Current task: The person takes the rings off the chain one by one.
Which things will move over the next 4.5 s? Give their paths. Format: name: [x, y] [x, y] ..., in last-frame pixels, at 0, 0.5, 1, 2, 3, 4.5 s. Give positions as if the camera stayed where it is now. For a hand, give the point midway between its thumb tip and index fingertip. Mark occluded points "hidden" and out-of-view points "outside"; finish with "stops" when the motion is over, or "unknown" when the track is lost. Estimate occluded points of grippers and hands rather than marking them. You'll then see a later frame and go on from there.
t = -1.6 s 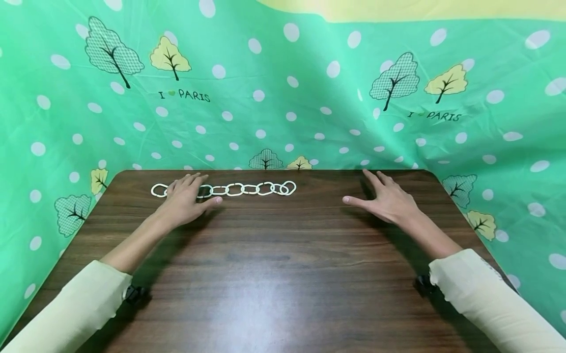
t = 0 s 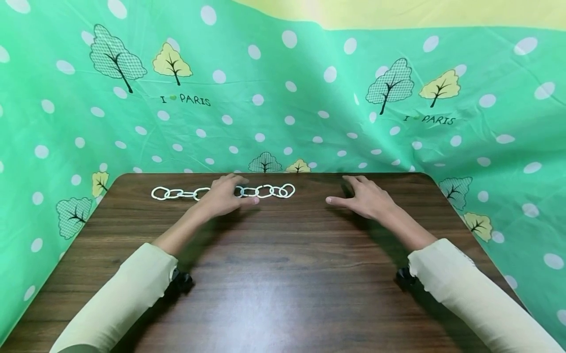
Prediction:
white plastic chain: [209, 193] [209, 193] [209, 193] [209, 193] [209, 193] [222, 194]
left hand: [261, 190] [271, 189] [277, 189] [286, 188] [288, 189] [289, 192]
right hand: [346, 186] [338, 186] [334, 186] [320, 187] [302, 189] [303, 188]

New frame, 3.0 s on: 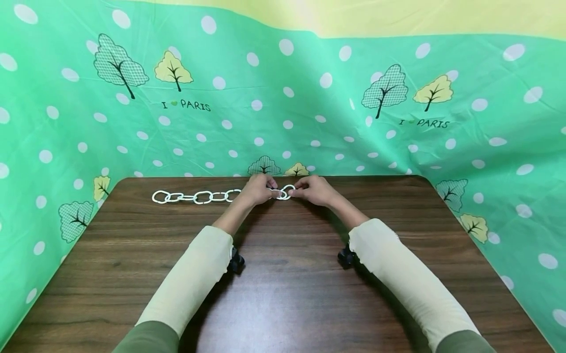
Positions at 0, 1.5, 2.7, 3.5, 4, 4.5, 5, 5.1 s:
white plastic ring: [288, 191] [290, 192] [289, 193] [289, 194] [293, 197] [305, 196] [320, 196] [324, 196]
right hand: [300, 192] [302, 190] [301, 190] [299, 190] [303, 192] [316, 192] [333, 192] [336, 192]

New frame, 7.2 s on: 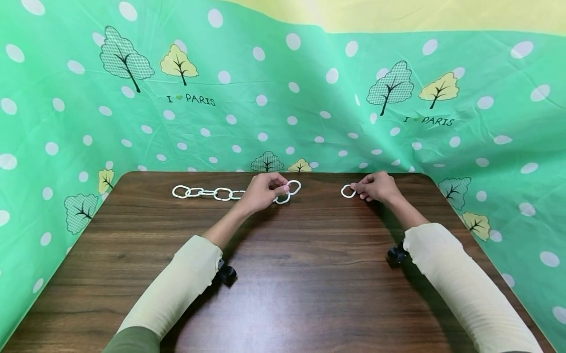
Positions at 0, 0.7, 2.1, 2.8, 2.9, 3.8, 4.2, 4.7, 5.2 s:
right hand: [365, 188] [359, 186] [327, 187] [314, 187] [313, 187] [308, 183] stops

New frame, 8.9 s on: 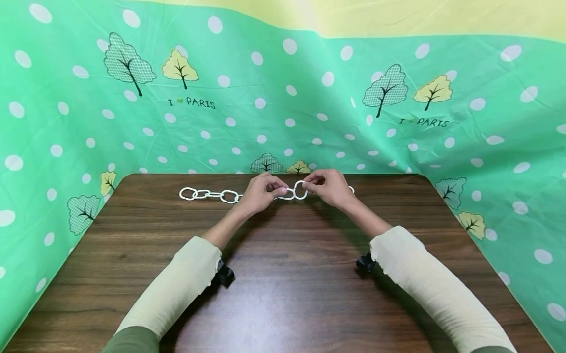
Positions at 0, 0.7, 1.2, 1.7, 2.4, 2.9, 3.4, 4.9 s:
white plastic ring: [301, 190] [313, 189] [322, 188] [333, 188] [349, 191] [360, 192] stops
right hand: [312, 184] [326, 184] [337, 183] [348, 183] [363, 184] [373, 185] [376, 187] [368, 181]

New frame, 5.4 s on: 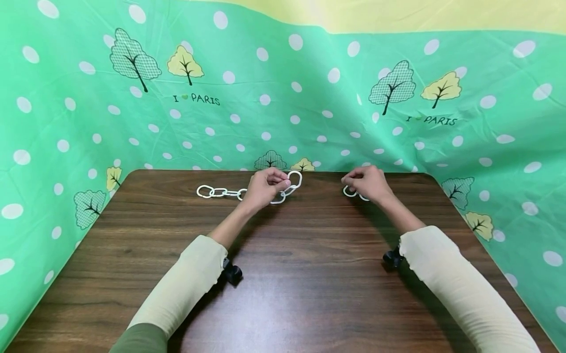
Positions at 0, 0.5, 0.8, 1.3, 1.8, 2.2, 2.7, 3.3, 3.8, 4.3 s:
right hand: [353, 180] [334, 182] [327, 181] [315, 180] [312, 177] stops

